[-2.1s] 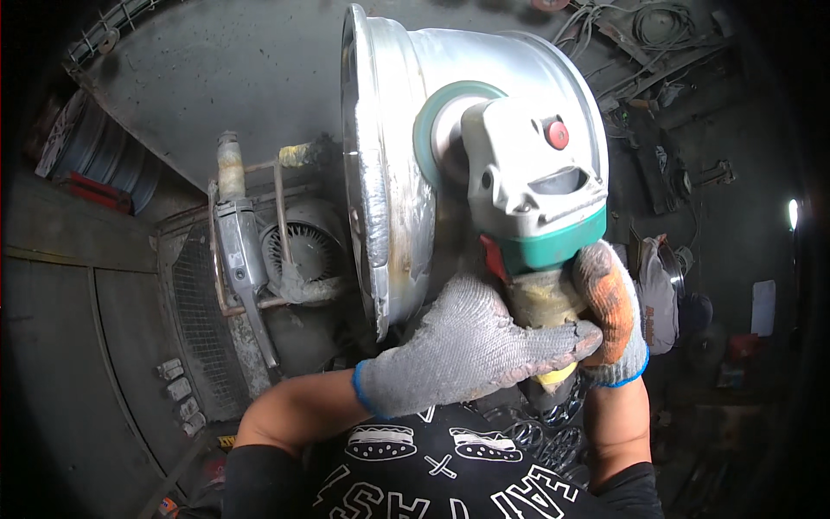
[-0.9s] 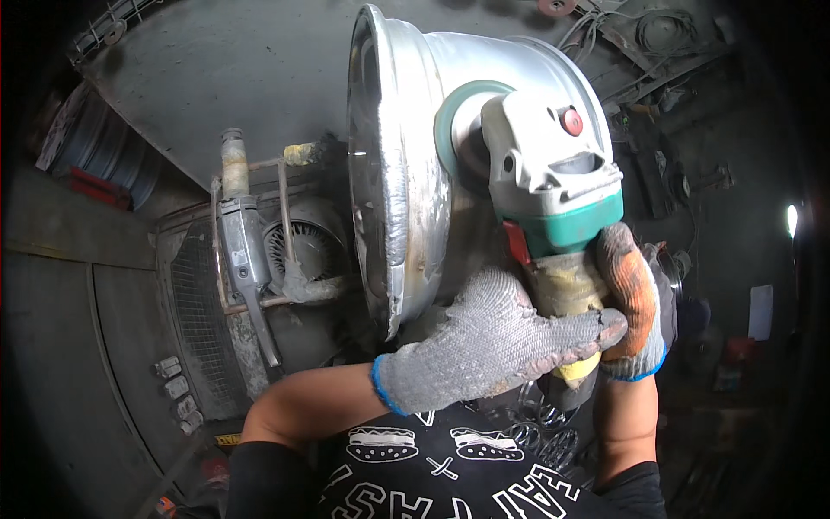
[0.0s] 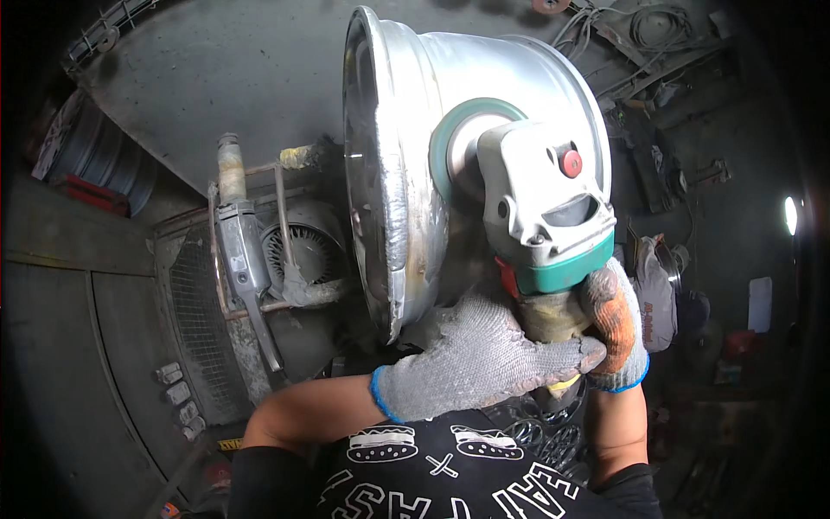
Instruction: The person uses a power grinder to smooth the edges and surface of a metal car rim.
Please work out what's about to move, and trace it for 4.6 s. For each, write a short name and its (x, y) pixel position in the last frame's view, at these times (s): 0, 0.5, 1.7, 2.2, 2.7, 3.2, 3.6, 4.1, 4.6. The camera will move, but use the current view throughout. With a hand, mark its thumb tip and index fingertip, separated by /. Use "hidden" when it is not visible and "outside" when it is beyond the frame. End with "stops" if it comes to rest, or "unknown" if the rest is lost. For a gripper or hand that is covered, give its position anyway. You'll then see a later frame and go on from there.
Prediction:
green and silver angle grinder: (546, 230) (542, 243) (530, 258) (534, 235) (539, 219) (545, 210) (538, 218) (542, 247) (532, 277)
left hand: (583, 351)/(567, 294) (577, 356)/(562, 283) (571, 367)/(561, 294) (580, 358)/(567, 296) (591, 346)/(575, 306) (592, 351)/(584, 305) (610, 346)/(597, 296) (573, 373)/(566, 307) (570, 385)/(560, 306)
right hand: (590, 269)/(550, 240) (583, 282)/(550, 245) (578, 310)/(541, 254) (571, 299)/(544, 238) (574, 279)/(552, 225) (582, 272)/(557, 219) (581, 265)/(565, 208) (573, 305)/(545, 250) (564, 332)/(536, 263)

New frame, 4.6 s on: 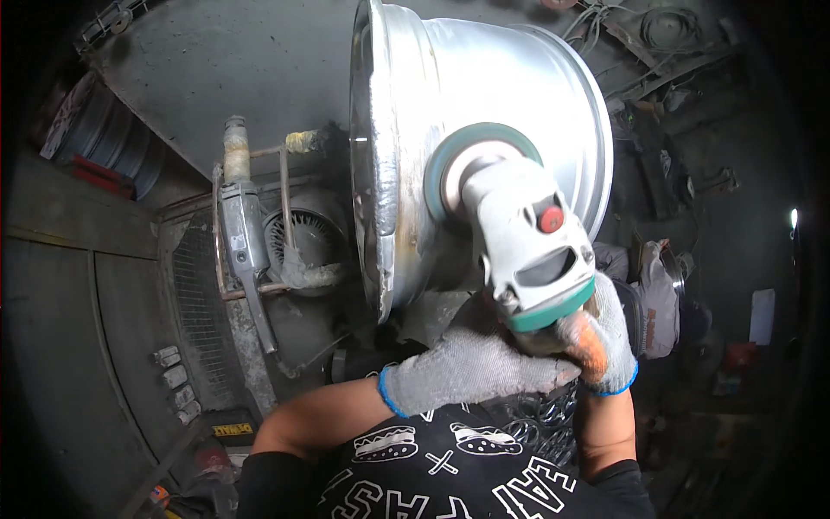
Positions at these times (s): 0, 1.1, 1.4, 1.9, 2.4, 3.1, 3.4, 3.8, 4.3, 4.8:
green and silver angle grinder: (529, 257) (539, 201) (538, 149) (542, 301) (479, 332) (504, 301) (513, 303) (516, 300) (514, 291) (516, 282)
left hand: (567, 374)/(559, 291) (610, 343)/(592, 284) (618, 289)/(605, 247) (531, 408)/(514, 296) (475, 426)/(476, 372) (500, 426)/(505, 365) (494, 415)/(480, 331) (523, 393)/(503, 301) (524, 391)/(503, 298) (527, 388)/(504, 293)
right hand: (561, 310)/(534, 244) (589, 262)/(573, 201) (597, 218)/(582, 164) (542, 395)/(535, 289) (471, 418)/(485, 329) (502, 348)/(472, 327) (502, 372)/(477, 325) (529, 392)/(495, 313) (542, 358)/(498, 307) (536, 351)/(498, 308)

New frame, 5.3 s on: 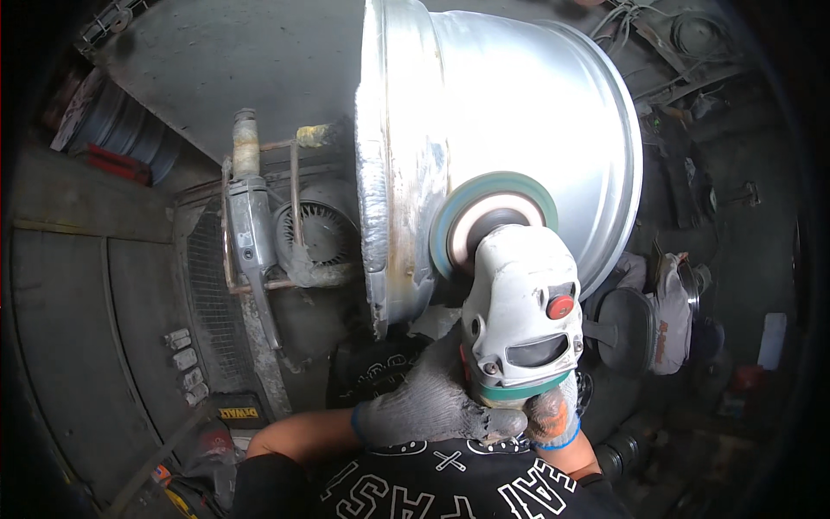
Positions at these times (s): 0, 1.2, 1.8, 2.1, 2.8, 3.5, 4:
left hand: (521, 421)/(514, 313) (525, 407)/(517, 320) (516, 354)/(521, 300) (503, 337)/(527, 297) (518, 422)/(525, 320) (504, 409)/(506, 315) (505, 420)/(503, 308)
right hand: (524, 386)/(500, 335) (535, 396)/(509, 322) (513, 395)/(505, 337) (518, 389)/(507, 331) (523, 362)/(509, 324) (496, 406)/(490, 339) (488, 388)/(495, 323)

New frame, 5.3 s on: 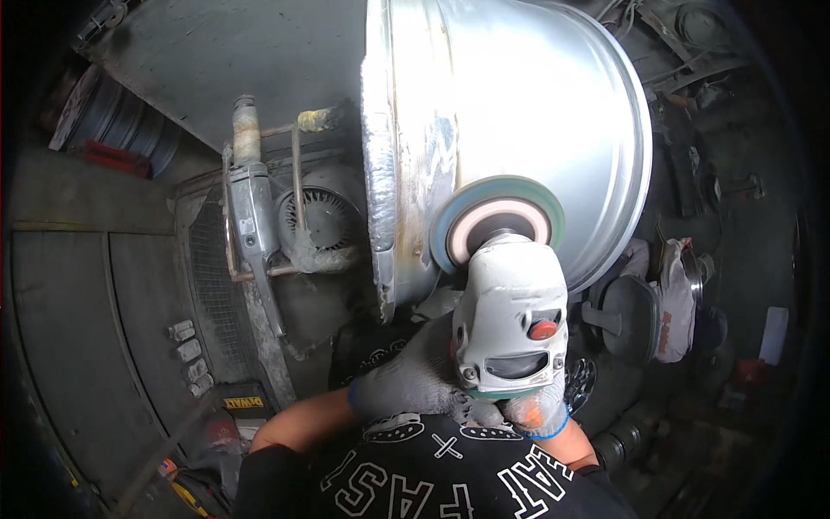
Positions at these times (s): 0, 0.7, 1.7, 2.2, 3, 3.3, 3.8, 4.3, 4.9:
green and silver angle grinder: (511, 314) (509, 328) (525, 310) (551, 304) (516, 331) (518, 328) (528, 313) (540, 303) (553, 283)
left hand: (502, 408)/(519, 309) (490, 394)/(516, 338) (497, 409)/(522, 345) (511, 422)/(523, 311) (491, 387)/(507, 336) (493, 405)/(508, 341) (503, 432)/(522, 352) (515, 429)/(538, 351) (530, 424)/(549, 321)
right hand: (493, 409)/(498, 309) (481, 419)/(507, 319) (514, 415)/(528, 313) (537, 363)/(525, 320) (512, 427)/(511, 332) (514, 426)/(516, 328) (518, 423)/(522, 321) (534, 416)/(527, 323) (557, 393)/(539, 316)

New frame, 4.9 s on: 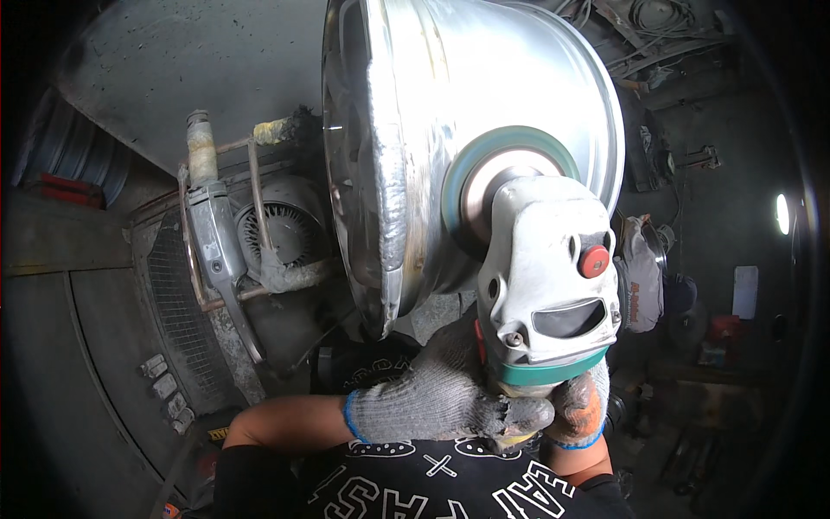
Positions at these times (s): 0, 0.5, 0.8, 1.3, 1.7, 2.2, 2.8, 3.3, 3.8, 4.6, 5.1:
green and silver angle grinder: (545, 279) (552, 260) (565, 243) (638, 256) (636, 316) (564, 299) (508, 329) (497, 330) (509, 310) (544, 256) (555, 231)
left hand: (547, 412)/(543, 314) (547, 414)/(544, 312) (560, 403)/(551, 296) (616, 401)/(582, 274) (535, 435)/(533, 364) (532, 433)/(528, 354) (491, 394)/(520, 381) (475, 373)/(521, 382) (503, 404)/(531, 374) (556, 421)/(547, 343) (566, 423)/(558, 334)
right hand: (567, 380)/(529, 310) (588, 367)/(538, 296) (596, 357)/(551, 285) (634, 315)/(573, 266) (650, 394)/(591, 317) (538, 424)/(511, 333) (497, 436)/(483, 352) (495, 437)/(484, 343) (516, 439)/(493, 335) (553, 406)/(527, 302) (556, 369)/(542, 287)

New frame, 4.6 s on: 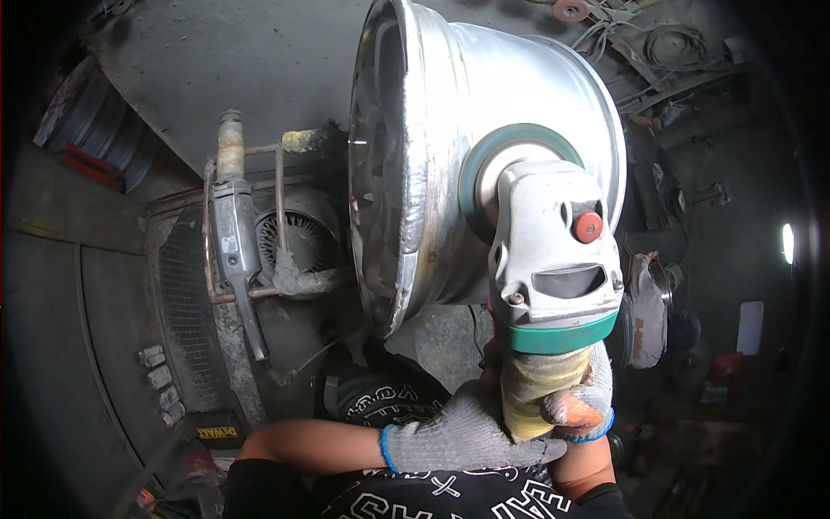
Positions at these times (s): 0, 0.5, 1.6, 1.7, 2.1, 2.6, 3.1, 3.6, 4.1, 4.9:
green and silver angle grinder: (549, 270) (560, 247) (561, 251) (562, 237) (565, 213) (529, 291) (515, 324) (523, 357) (478, 345) (494, 325)
left hand: (554, 436)/(549, 359) (564, 437)/(559, 349) (578, 437)/(575, 357) (582, 445)/(582, 369) (593, 422)/(572, 348) (554, 452)/(551, 391) (540, 464)/(555, 418) (474, 453)/(474, 393) (506, 439)/(500, 360) (523, 421)/(523, 343)
right hand: (552, 407)/(531, 313) (556, 373)/(546, 300) (582, 372)/(533, 295) (592, 368)/(534, 291) (601, 343)/(544, 269) (559, 412)/(520, 323) (539, 436)/(520, 335) (523, 454)/(498, 363) (477, 432)/(466, 354) (500, 421)/(481, 343)

